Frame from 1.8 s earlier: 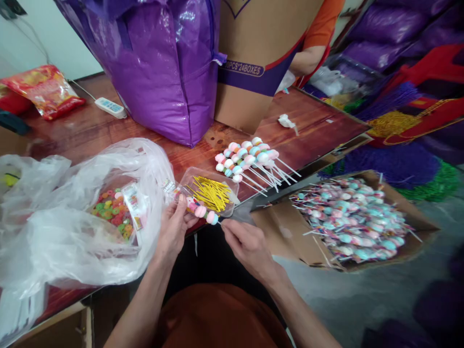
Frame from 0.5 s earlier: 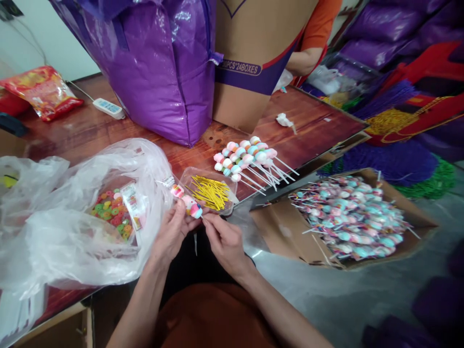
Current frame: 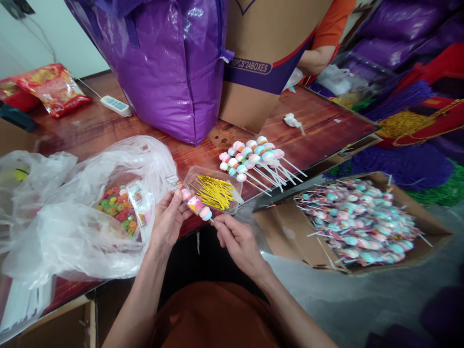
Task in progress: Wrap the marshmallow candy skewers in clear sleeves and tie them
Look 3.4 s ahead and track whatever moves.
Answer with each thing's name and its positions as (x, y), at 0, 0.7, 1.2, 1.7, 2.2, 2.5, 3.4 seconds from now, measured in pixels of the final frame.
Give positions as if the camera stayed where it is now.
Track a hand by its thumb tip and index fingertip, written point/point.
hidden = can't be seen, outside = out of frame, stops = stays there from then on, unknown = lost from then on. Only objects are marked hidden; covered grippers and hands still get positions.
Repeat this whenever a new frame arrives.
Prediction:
marshmallow skewer with blue end: (194, 203) (189, 198) (182, 194) (166, 193) (176, 189) (178, 188) (200, 186)
clear printed candy sleeve: (188, 197) (188, 196) (182, 194) (167, 194) (176, 190) (178, 190) (200, 188)
left hand: (183, 190)/(185, 192) (194, 196)/(193, 194) (191, 199)/(193, 197) (185, 209)/(190, 203) (180, 205)/(179, 212) (181, 205)/(175, 208) (196, 208)/(194, 209)
right hand: (216, 223)/(213, 233) (204, 218)/(204, 228) (203, 225)/(205, 239) (191, 211)/(191, 230) (224, 187)/(219, 189) (223, 185)/(220, 185) (198, 205)/(200, 215)

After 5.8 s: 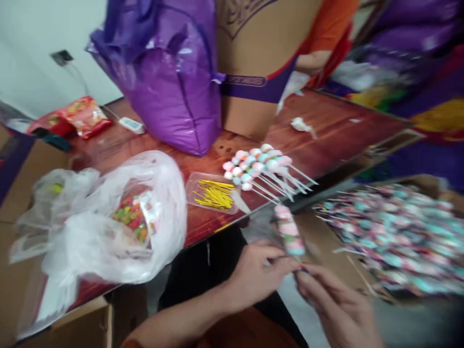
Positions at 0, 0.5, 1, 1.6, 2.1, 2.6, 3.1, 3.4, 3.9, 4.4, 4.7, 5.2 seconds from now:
clear printed candy sleeve: hidden hidden (142, 209) (203, 224) (212, 220) (207, 214) (203, 206) (196, 201) (194, 199) (197, 205) (194, 206) (197, 209)
marshmallow skewer with pink-white end: hidden hidden hidden hidden hidden hidden (273, 161) (270, 163) (225, 203) (217, 212) (215, 214) (216, 217)
left hand: (299, 261)/(303, 268) (152, 218)/(151, 212) (141, 212)/(140, 213) (194, 220)/(198, 219) (202, 212)/(199, 212) (201, 207)/(197, 208) (190, 200)/(188, 203) (180, 197)/(182, 200) (179, 196)/(180, 199) (186, 199)/(186, 201) (181, 199)/(183, 202) (185, 201)/(185, 203)

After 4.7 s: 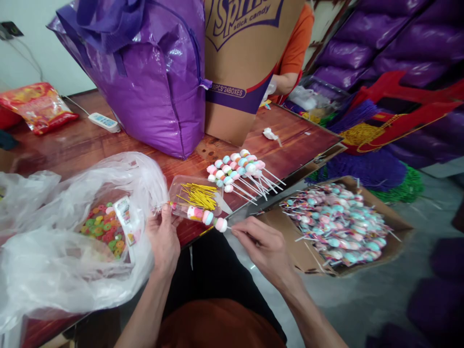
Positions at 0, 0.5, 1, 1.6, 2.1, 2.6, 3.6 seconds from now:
clear printed candy sleeve: (181, 210) (184, 213) (183, 212) (184, 208) (182, 206) (189, 207) (165, 213)
marshmallow skewer with pink-white end: (204, 217) (204, 219) (203, 220) (200, 217) (195, 216) (191, 210) (164, 211)
left hand: (168, 204)/(169, 207) (172, 205)/(171, 207) (169, 204)/(174, 207) (187, 206)/(184, 201) (185, 207)/(186, 204) (192, 212)/(195, 209) (181, 228)/(187, 221)
right hand: (235, 229)/(232, 234) (232, 232)/(227, 237) (230, 229)/(225, 236) (230, 228)/(228, 240) (222, 233)/(217, 242) (209, 227)/(209, 236) (180, 240)/(184, 246)

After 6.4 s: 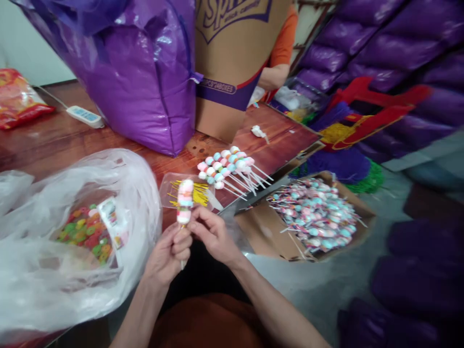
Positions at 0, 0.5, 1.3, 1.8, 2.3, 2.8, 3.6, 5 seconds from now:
clear printed candy sleeve: (185, 203) (219, 202) (246, 213) (295, 228) hidden hidden hidden (366, 224)
marshmallow skewer with pink-white end: (185, 201) (219, 202) (246, 213) (295, 228) hidden hidden hidden (366, 224)
gold twist tie: (184, 226) (199, 222) (229, 231) (284, 248) hidden hidden hidden hidden
clear printed candy sleeve: hidden hidden hidden hidden hidden hidden (153, 218) (183, 218)
left hand: (185, 224)/(182, 230) (203, 225)/(197, 221) (210, 211)/(218, 217) (279, 248)/(267, 245) unknown
right hand: (188, 221)/(192, 228) (199, 221)/(204, 227) (240, 226)/(236, 233) (295, 247)/(284, 259) unknown

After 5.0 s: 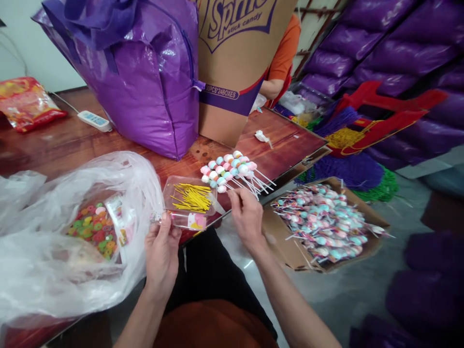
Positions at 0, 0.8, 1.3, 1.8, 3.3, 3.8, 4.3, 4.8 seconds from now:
clear printed candy sleeve: (184, 220) (174, 210) (171, 216) (175, 219) (175, 218) (172, 213) (176, 217) (173, 219)
marshmallow skewer with blue end: (220, 183) (212, 213) (206, 223) (201, 225) (192, 227) (190, 229) (187, 223) (181, 222)
left hand: (172, 214)/(168, 222) (157, 208)/(162, 211) (157, 210)/(159, 214) (167, 212)/(169, 215) (178, 216)/(180, 214) (179, 217)/(181, 214) (185, 218)/(188, 214) (176, 215)/(181, 214)
right hand: (229, 192)/(228, 201) (241, 228)/(235, 229) (244, 236)/(237, 237) (230, 237)/(224, 240) (217, 241)/(211, 245) (208, 249)/(209, 259) (212, 240)/(205, 243) (203, 239)/(197, 244)

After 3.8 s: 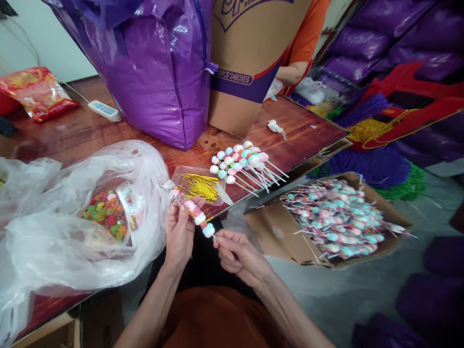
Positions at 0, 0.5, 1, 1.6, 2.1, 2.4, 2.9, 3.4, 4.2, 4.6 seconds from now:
clear printed candy sleeve: (181, 200) (185, 204) (183, 206) (184, 207) (182, 209) (186, 205) (184, 206) (164, 206) (157, 196) (163, 194)
marshmallow skewer with blue end: (199, 217) (196, 211) (190, 210) (189, 210) (187, 212) (188, 206) (182, 204) (163, 205) (157, 195) (163, 192)
left hand: (188, 204)/(190, 201) (194, 205)/(197, 202) (185, 202)/(190, 202) (186, 202)/(192, 202) (181, 203)/(184, 202) (191, 206)/(196, 205) (190, 208)/(195, 204) (185, 222)/(190, 213) (164, 216)/(164, 220) (168, 211)/(168, 217)
right hand: (217, 236)/(217, 246) (221, 228)/(214, 231) (212, 227)/(206, 231) (207, 225)/(204, 234) (205, 230)/(199, 235) (205, 221)/(202, 228) (204, 233)/(203, 246) (188, 223)/(189, 241) (190, 188)/(187, 189) (190, 190)/(188, 194)

